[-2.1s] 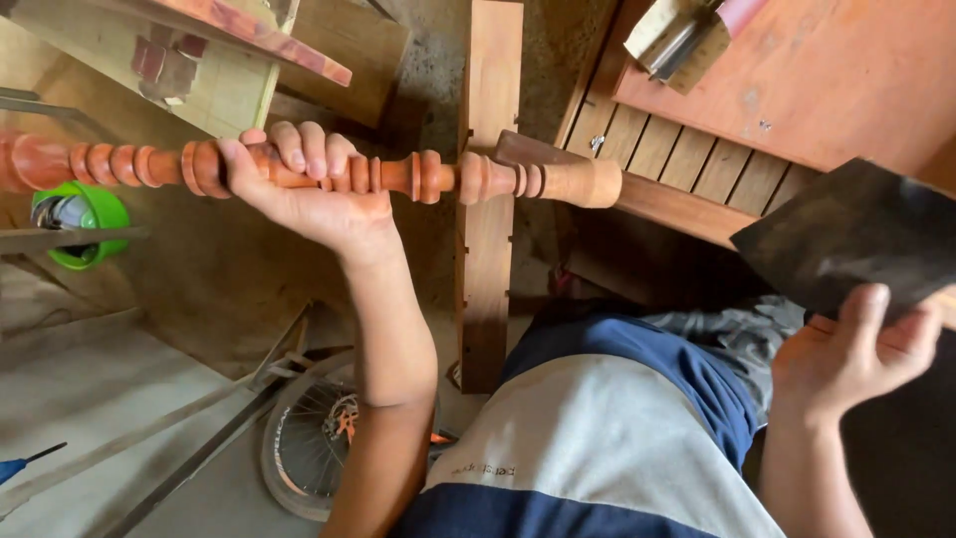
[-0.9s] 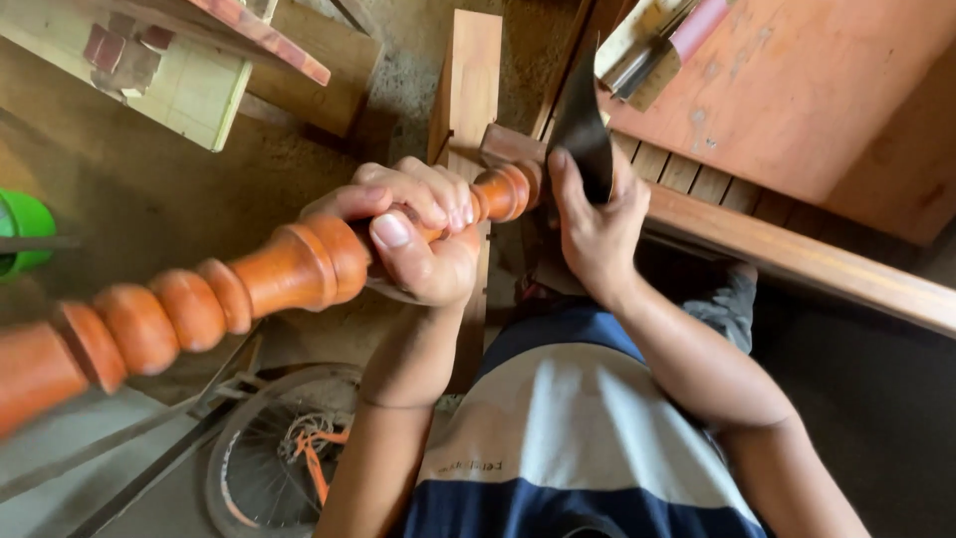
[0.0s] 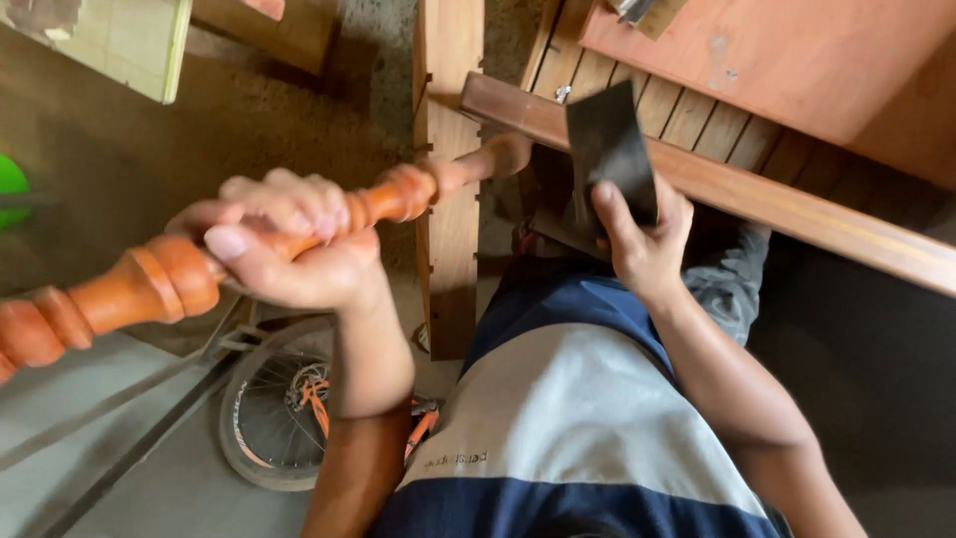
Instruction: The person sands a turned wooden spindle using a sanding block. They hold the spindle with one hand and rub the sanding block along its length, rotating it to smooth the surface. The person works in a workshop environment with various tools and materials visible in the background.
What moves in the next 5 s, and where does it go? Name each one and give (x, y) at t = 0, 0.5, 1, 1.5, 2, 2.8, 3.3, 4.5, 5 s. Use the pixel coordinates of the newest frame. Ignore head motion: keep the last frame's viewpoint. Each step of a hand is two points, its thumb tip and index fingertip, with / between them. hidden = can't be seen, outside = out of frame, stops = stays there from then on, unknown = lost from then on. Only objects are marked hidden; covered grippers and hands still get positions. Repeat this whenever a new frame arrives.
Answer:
orange turned wooden spindle: (257, 251) (300, 259) (306, 253) (300, 250) (299, 242) (323, 269) (248, 252) outside outside
black and yellow sandpaper sheet: (609, 152) (473, 200) (432, 199) (444, 211) (451, 207) (454, 185) (549, 309) (262, 353) (221, 293)
left hand: (230, 235)/(248, 214) (286, 242)/(318, 245) (293, 231)/(302, 233) (290, 224)/(304, 222) (292, 223)/(301, 218) (333, 250)/(335, 246) (248, 241)/(281, 236) (10, 453)/(54, 447) (19, 425)/(69, 424)
right hand: (597, 187)/(606, 217) (477, 216)/(488, 233) (418, 205)/(424, 225) (430, 229)/(434, 240) (441, 219)/(449, 235) (459, 199)/(455, 217) (555, 311)/(566, 322) (306, 389)/(277, 368) (261, 342)/(241, 331)

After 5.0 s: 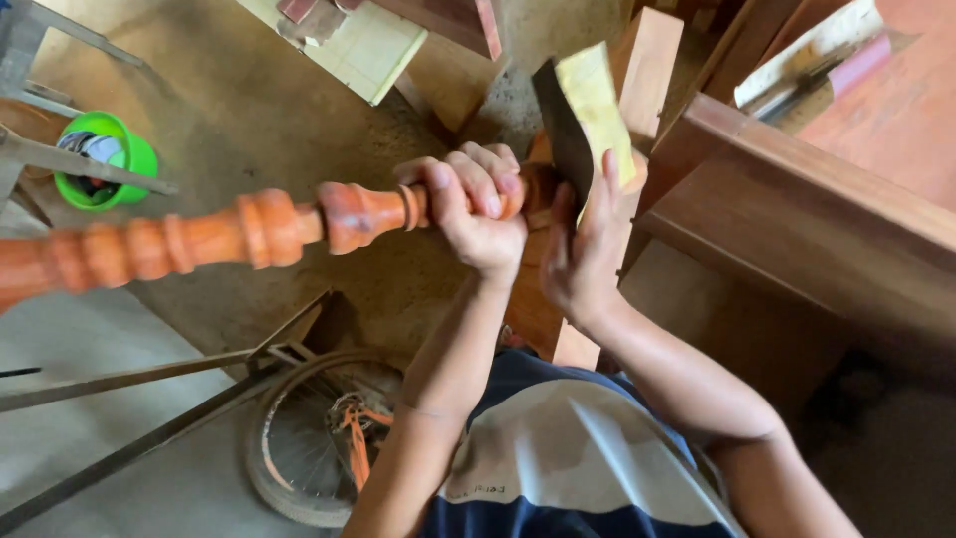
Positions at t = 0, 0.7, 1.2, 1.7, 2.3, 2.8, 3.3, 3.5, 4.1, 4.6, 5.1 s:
orange turned wooden spindle: (356, 215) (331, 276) (324, 267) (335, 255) (409, 274) (419, 249) (424, 308) (405, 262) (314, 240) (365, 260) (413, 269)
black and yellow sandpaper sheet: (586, 127) (580, 268) (539, 320) (594, 233) (552, 241) (536, 283) (557, 341) (534, 288) (596, 205) (515, 255) (534, 286)
left hand: (418, 171)/(445, 188) (417, 219)/(455, 242) (399, 236)/(440, 255) (426, 242)/(444, 256) (484, 239)/(494, 289) (447, 233)/(463, 270) (471, 345)/(468, 349) (455, 242)/(455, 284) (345, 191)/(379, 241) (397, 213)/(421, 254) (482, 265)/(466, 310)
right hand: (564, 199)/(594, 159) (593, 298)/(582, 279) (529, 346)/(570, 302) (619, 279)/(627, 212) (507, 323)/(523, 237) (517, 314)/(524, 286) (555, 391)/(515, 350) (517, 320)/(519, 277) (596, 214)/(597, 206) (494, 289)/(495, 227) (494, 344)/(514, 322)

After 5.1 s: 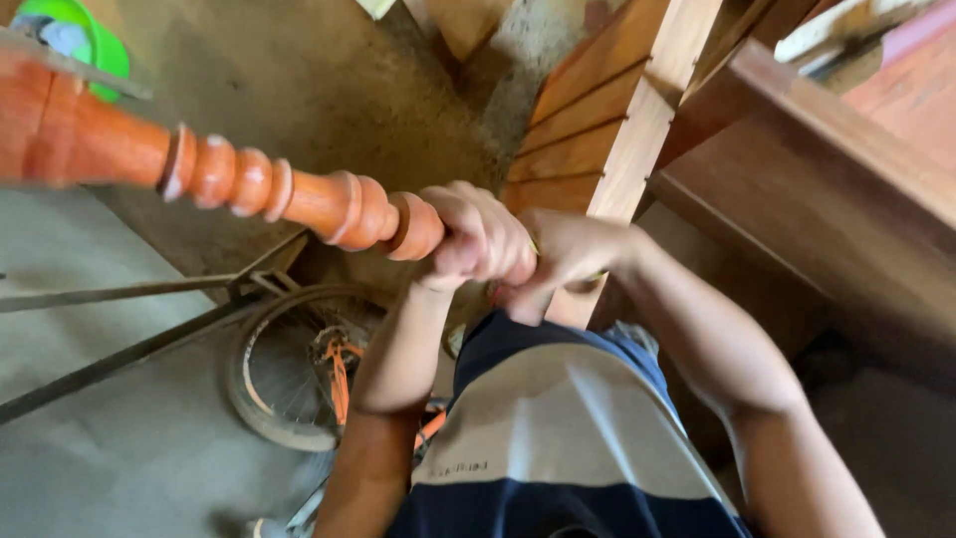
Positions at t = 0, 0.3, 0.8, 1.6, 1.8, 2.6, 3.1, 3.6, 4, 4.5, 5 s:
orange turned wooden spindle: (414, 226) (419, 219) (312, 167) (307, 230) (334, 244) (327, 234) (329, 235) (358, 264) (413, 244) (539, 187) (561, 195)
black and yellow sandpaper sheet: (541, 251) (539, 261) (680, 147) (709, 164) (571, 155) (616, 197) (688, 187) (552, 179) (626, 193) (675, 195) (643, 168)
left hand: (491, 227)/(468, 274) (488, 222)/(471, 257) (337, 179)/(371, 222) (352, 174)/(405, 227) (382, 183)/(429, 229) (369, 170)/(422, 216) (370, 176)/(425, 227) (397, 193)/(447, 234) (484, 194)/(488, 209) (604, 182)/(600, 181) (597, 166)/(598, 192)
right hand: (493, 309)/(515, 288) (502, 308)/(515, 283) (693, 122)/(678, 115) (672, 200)/(657, 188) (562, 200)/(557, 184) (574, 211)/(578, 185) (769, 172)/(802, 169) (551, 244)/(551, 214) (629, 179)/(637, 193) (699, 220)/(702, 190) (650, 186)/(650, 185)

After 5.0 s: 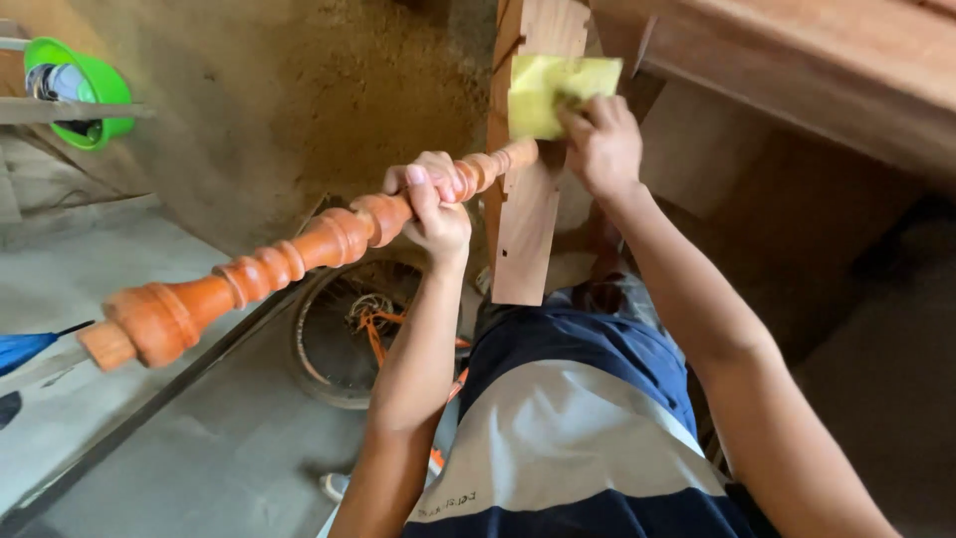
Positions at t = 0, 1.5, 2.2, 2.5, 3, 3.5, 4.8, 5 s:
orange turned wooden spindle: (381, 218) (342, 180) (367, 192) (382, 177) (363, 189) (362, 176) (364, 176) (359, 170)
black and yellow sandpaper sheet: (559, 94) (501, 109) (508, 116) (511, 94) (532, 150) (542, 182) (528, 164) (582, 179)
left hand: (415, 170)/(438, 193) (383, 129)/(389, 144) (409, 134)/(413, 154) (429, 134)/(425, 161) (411, 131)/(414, 153) (400, 155)/(400, 150) (404, 127)/(408, 135) (399, 129)/(400, 133)
right hand: (572, 117)/(573, 115) (484, 162)/(485, 169) (521, 155)/(514, 146) (508, 148)/(507, 162) (515, 182)/(511, 171) (532, 215)/(527, 205) (506, 193)/(496, 180) (572, 207)/(568, 195)

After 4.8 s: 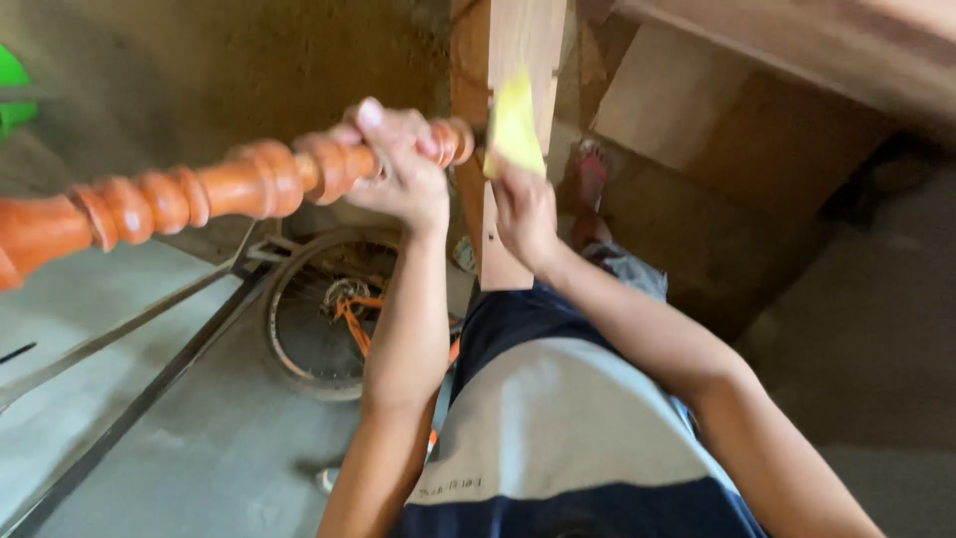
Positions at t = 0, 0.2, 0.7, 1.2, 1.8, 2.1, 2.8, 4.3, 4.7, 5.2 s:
orange turned wooden spindle: (332, 167) (325, 160) (307, 201) (352, 236) (364, 224) (361, 235) (363, 241) (345, 223) (357, 231) (356, 244)
black and yellow sandpaper sheet: (514, 131) (574, 144) (512, 109) (503, 102) (494, 48) (581, 99) (502, 148) (468, 95) (437, 99) (441, 115)
left hand: (373, 103)/(379, 113) (367, 107)/(369, 110) (129, 285)/(141, 213) (210, 296)/(278, 302) (233, 285)/(297, 298) (218, 290)/(271, 298) (215, 285)/(273, 297) (239, 235)/(261, 259) (259, 250)/(277, 279) (256, 258)/(289, 285)
right hand: (491, 166)/(479, 152) (564, 176)/(560, 164) (493, 155)/(501, 138) (508, 127)/(504, 127) (497, 120)/(495, 130) (558, 133)/(549, 138) (501, 185)/(494, 182) (495, 168)/(493, 152) (454, 160)/(449, 113) (458, 169)/(457, 126)

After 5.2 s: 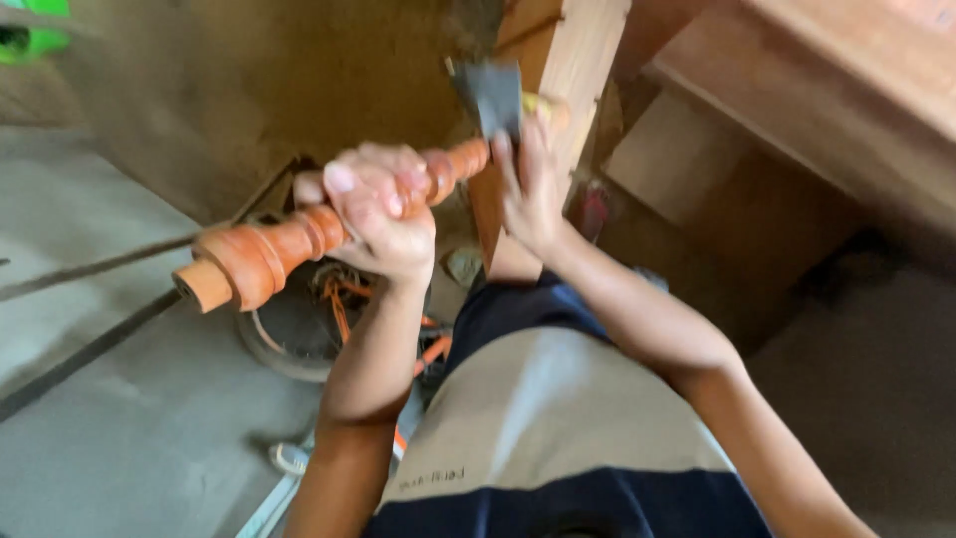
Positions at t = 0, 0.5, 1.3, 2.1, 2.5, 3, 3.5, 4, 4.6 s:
orange turned wooden spindle: (421, 181) (412, 172) (417, 195) (425, 213) (454, 205) (452, 187) (442, 196) (425, 196) (407, 185)
black and yellow sandpaper sheet: (499, 102) (510, 113) (512, 127) (537, 191) (543, 140) (569, 159) (584, 101) (540, 145) (517, 121)
left hand: (333, 172)/(354, 204) (310, 190)/(317, 166) (251, 217)/(294, 230) (275, 226)/(327, 239) (358, 215)/(375, 231) (361, 205)/(385, 227) (338, 209)/(350, 209) (286, 192)/(305, 203) (231, 202)/(283, 222)
right hand: (503, 153)/(511, 115) (529, 159)/(506, 148) (489, 156)/(515, 185) (536, 217)/(520, 186) (537, 171)/(529, 157) (569, 194)/(557, 186) (568, 163)/(554, 144) (534, 194)/(525, 181) (518, 161)/(521, 122)

